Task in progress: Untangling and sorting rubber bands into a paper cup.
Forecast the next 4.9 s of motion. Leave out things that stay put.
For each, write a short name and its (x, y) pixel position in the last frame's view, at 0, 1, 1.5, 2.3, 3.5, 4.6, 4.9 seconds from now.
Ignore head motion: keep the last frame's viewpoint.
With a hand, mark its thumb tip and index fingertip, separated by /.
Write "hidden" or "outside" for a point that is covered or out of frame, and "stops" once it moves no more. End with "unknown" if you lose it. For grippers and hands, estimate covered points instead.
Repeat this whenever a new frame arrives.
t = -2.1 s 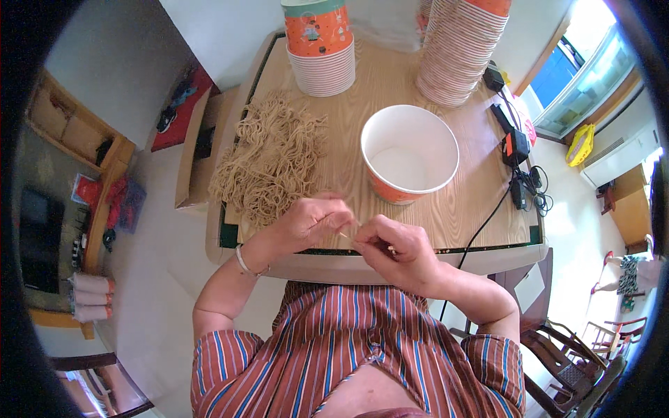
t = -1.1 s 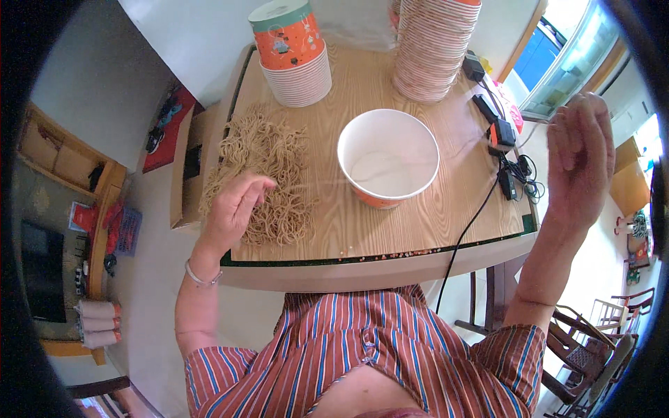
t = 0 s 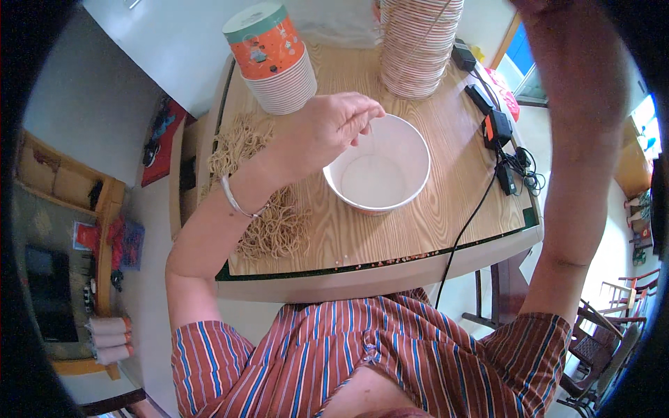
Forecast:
thin tan string: (372, 141) (372, 199) (372, 199) (372, 199) (372, 199) (360, 188) (359, 193)
left hand: (370, 115)/(378, 115) (310, 176)/(318, 168) (315, 179)/(321, 170) (316, 181)/(321, 173) (316, 179)/(321, 176) (296, 168)/(297, 165) (316, 157)/(315, 150)

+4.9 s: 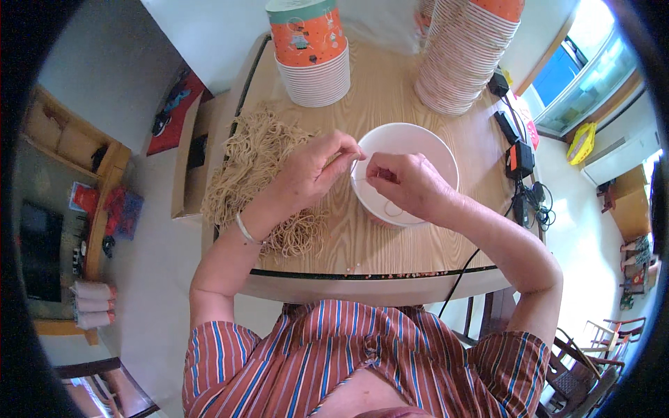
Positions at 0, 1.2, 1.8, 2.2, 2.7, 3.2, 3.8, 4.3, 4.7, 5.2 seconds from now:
thin tan string: (389, 205) (375, 185) (373, 185) (372, 188) (362, 180) stops
left hand: (352, 160)/(353, 153) (370, 180)/(372, 168) (360, 204)/(364, 195) (364, 195)/(363, 191) (355, 183)/(355, 179) stops
right hand: (375, 182)/(376, 178) (370, 176)/(380, 190) (368, 174)/(373, 189) (365, 177)/(369, 191) (366, 185)/(368, 184) (372, 180)/(374, 175) stops

